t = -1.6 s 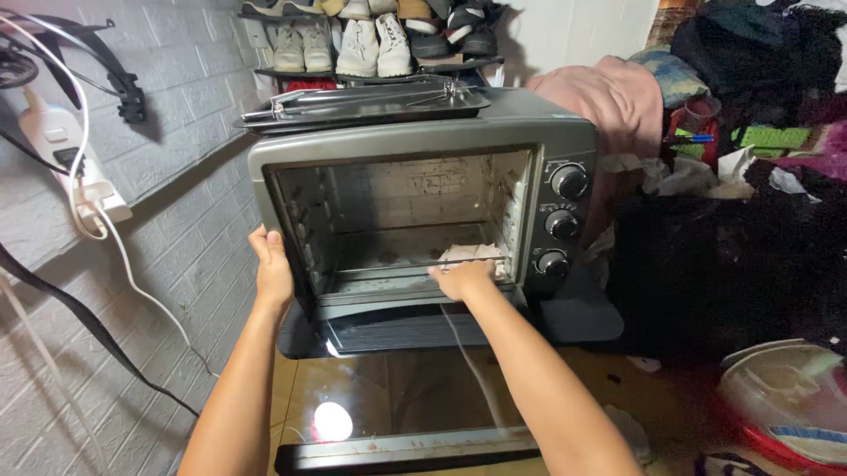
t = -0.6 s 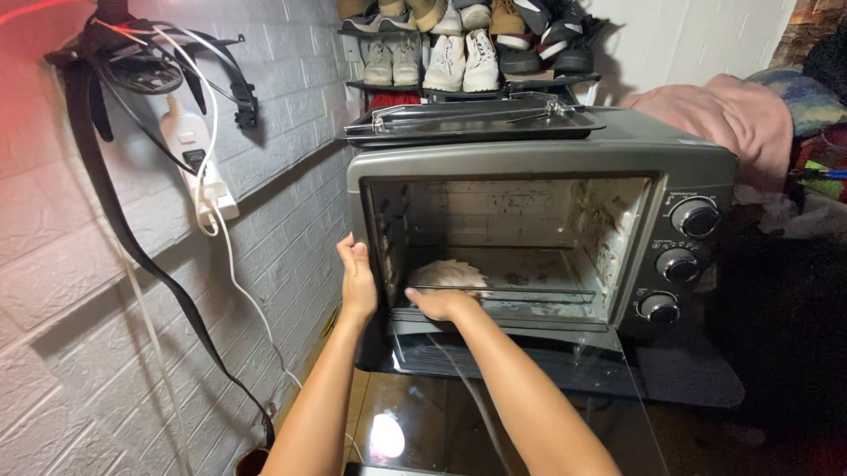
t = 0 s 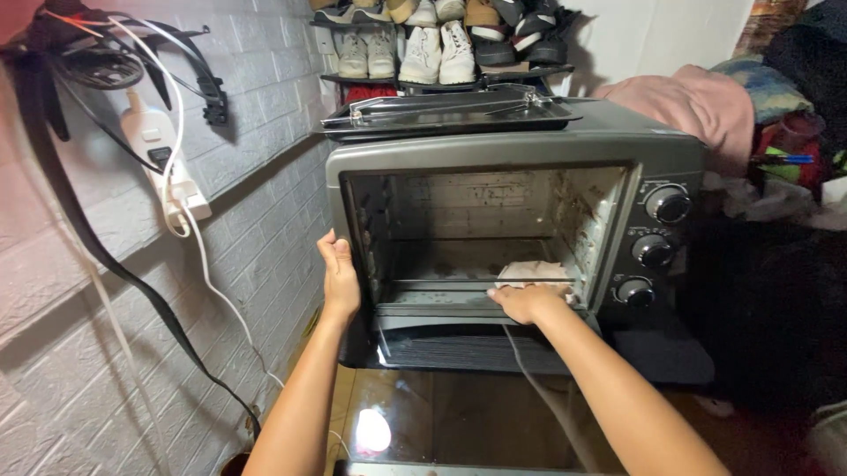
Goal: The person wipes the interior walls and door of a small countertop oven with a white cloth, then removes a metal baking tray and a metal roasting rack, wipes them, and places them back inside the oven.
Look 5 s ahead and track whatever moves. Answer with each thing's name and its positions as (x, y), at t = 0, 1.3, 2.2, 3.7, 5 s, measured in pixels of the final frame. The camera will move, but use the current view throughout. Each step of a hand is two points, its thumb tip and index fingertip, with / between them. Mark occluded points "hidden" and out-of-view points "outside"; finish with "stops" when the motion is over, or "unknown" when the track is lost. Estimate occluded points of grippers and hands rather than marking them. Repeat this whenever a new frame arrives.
white cloth: (533, 275) (412, 276) (493, 257) (513, 270) (438, 274)
left hand: (338, 241)/(339, 231) (334, 243)/(332, 231) (347, 245)/(332, 229) (360, 250)/(338, 246) (358, 246)/(341, 254)
right hand: (487, 293)/(495, 289) (399, 288)/(402, 300) (437, 270)/(440, 267) (494, 267)/(496, 267) (421, 282)/(420, 282)

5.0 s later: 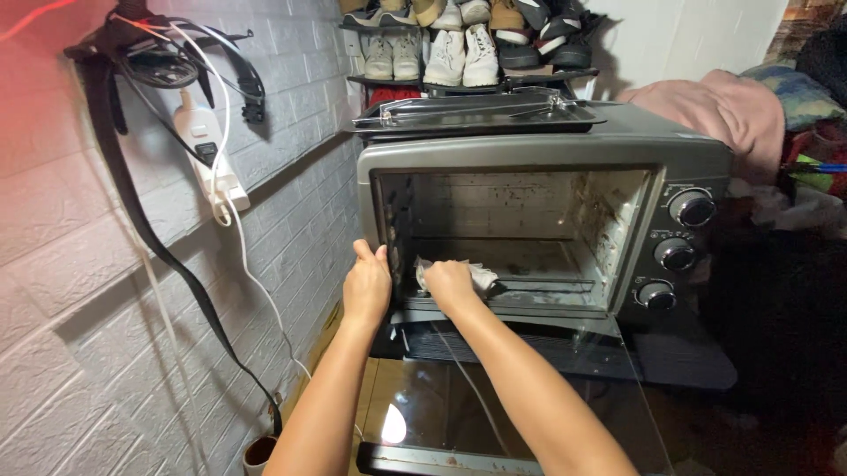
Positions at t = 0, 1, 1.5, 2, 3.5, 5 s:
white cloth: (458, 276) (386, 262) (373, 208) (376, 163) (625, 144) (403, 304)
left hand: (383, 247)/(366, 254) (415, 332)/(388, 346) (414, 334)/(389, 340) (411, 336)/(386, 340) (411, 338)/(386, 348) (418, 336)/(397, 334)
right hand: (441, 284)/(441, 284) (391, 278)/(372, 274) (389, 233)/(353, 227) (393, 192)/(365, 172) (629, 155)/(626, 153) (417, 317)/(390, 306)

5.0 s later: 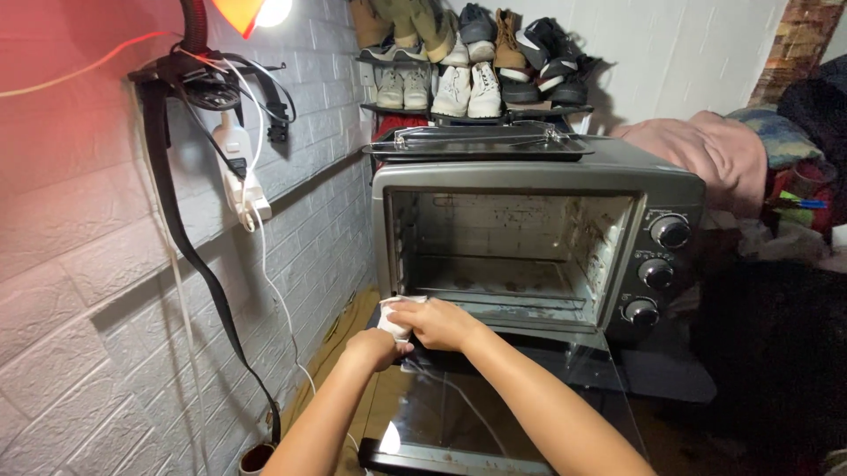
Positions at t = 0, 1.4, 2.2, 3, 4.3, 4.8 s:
white cloth: (398, 316) (491, 325) (587, 308) (660, 227) (633, 246) (632, 218)
left hand: (411, 349)/(391, 347) (389, 282)/(405, 251) (398, 282)/(404, 251) (392, 288)/(399, 255) stops
right hand: (410, 328)/(386, 317) (487, 342)/(474, 318) (592, 318)/(590, 315) (620, 250)/(621, 233) (611, 269)/(611, 236) (623, 244)/(620, 216)

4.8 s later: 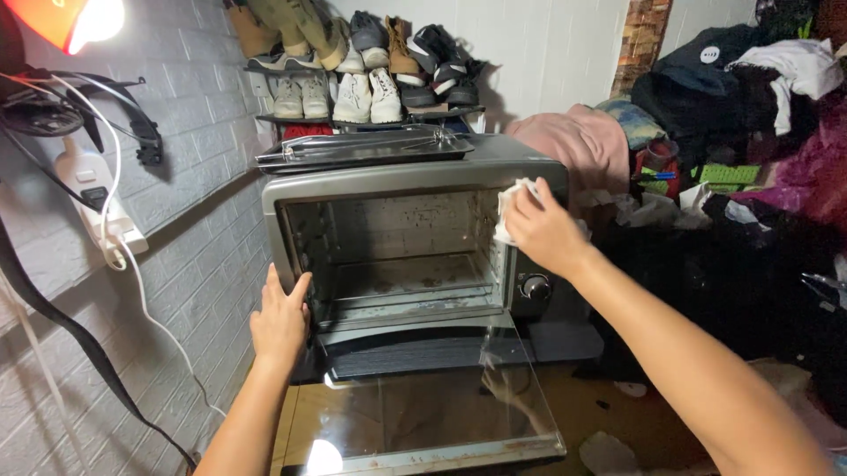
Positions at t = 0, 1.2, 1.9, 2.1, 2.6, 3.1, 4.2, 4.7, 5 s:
white cloth: (519, 209) (403, 326) (417, 333) (390, 410) (520, 343) (431, 337) (464, 147) (486, 157) (477, 167)
black metal baking tray: (363, 152) (363, 152) (363, 152) (363, 152) (363, 152) (363, 152) (387, 135) (400, 152) (389, 165)
metal rotisserie rod with prongs: (363, 141) (363, 141) (363, 141) (363, 141) (363, 141) (363, 141) (384, 152) (396, 167) (388, 178)
left hand: (303, 307)/(305, 272) (309, 304)/(315, 272) (313, 302)/(318, 268) (322, 299)/(325, 267) (333, 303)/(331, 266) (353, 318)/(342, 297) (308, 134)/(293, 132) (318, 153)/(301, 143) (311, 173)/(299, 164)
right hand: (515, 233)/(509, 208) (376, 344)/(373, 321) (394, 361)/(386, 336) (387, 442)/(362, 411) (528, 368)/(509, 342) (425, 363)/(410, 344) (462, 151)/(456, 137) (476, 165)/(488, 145) (472, 178)/(481, 170)

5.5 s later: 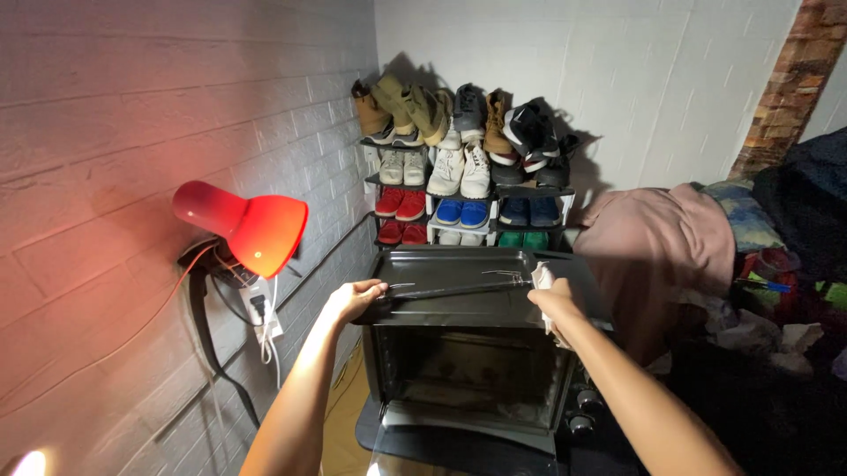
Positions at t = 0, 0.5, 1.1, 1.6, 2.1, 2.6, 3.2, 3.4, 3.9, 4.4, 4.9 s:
white cloth: (544, 291) (557, 362) outside outside outside outside outside outside outside outside outside
black metal baking tray: (453, 287) (428, 345) (458, 457) outside outside outside (464, 473) outside outside outside outside
metal rotisserie rod with prongs: (454, 288) (436, 350) (462, 472) outside outside outside (453, 408) (443, 386) (452, 372) (450, 381) (438, 394)
left hand: (382, 286)/(379, 283) (341, 362)/(341, 357) outside/(338, 474) outside outside outside (393, 420)/(386, 413) (409, 394)/(401, 390) (421, 379)/(412, 371) (417, 395)/(414, 376) (373, 433)/(371, 435)
right hand: (533, 297)/(550, 292) (540, 364)/(552, 364) outside outside outside outside outside outside outside outside outside

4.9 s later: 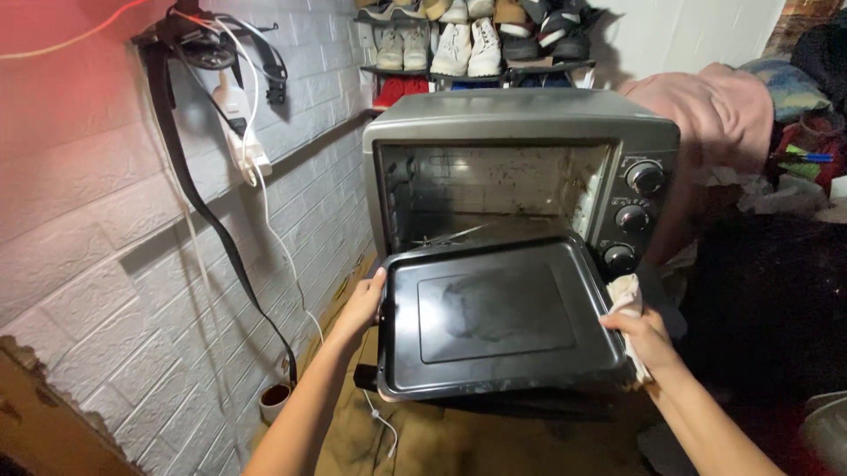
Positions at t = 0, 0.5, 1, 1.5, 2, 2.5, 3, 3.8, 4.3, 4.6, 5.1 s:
white cloth: (626, 312) (620, 320) (655, 253) (516, 277) (445, 321) (428, 287) (481, 263) (448, 334) (482, 347) (426, 335) (460, 275)
black metal baking tray: (495, 315) (491, 330) (482, 282) (477, 291) (484, 298) (512, 310) (493, 307) (500, 313) (474, 307) (513, 305) (534, 316)
left hand: (384, 274)/(382, 285) (383, 297)/(384, 300) (363, 267)/(380, 267) (364, 276)/(384, 269) (357, 276)/(377, 270) (377, 278)/(397, 274) (366, 264)/(390, 268) (379, 263)/(404, 265) (357, 254)/(381, 257) (378, 258)/(403, 262) (395, 264)/(421, 272)
right hand: (605, 319)/(604, 310) (600, 324)/(595, 318) (629, 251)/(649, 245) (502, 315)/(483, 273) (446, 358)/(409, 333) (400, 311)/(397, 274) (446, 291)/(443, 261) (436, 377)/(410, 348) (480, 395)/(445, 371) (409, 390)/(390, 366) (439, 308)/(423, 279)

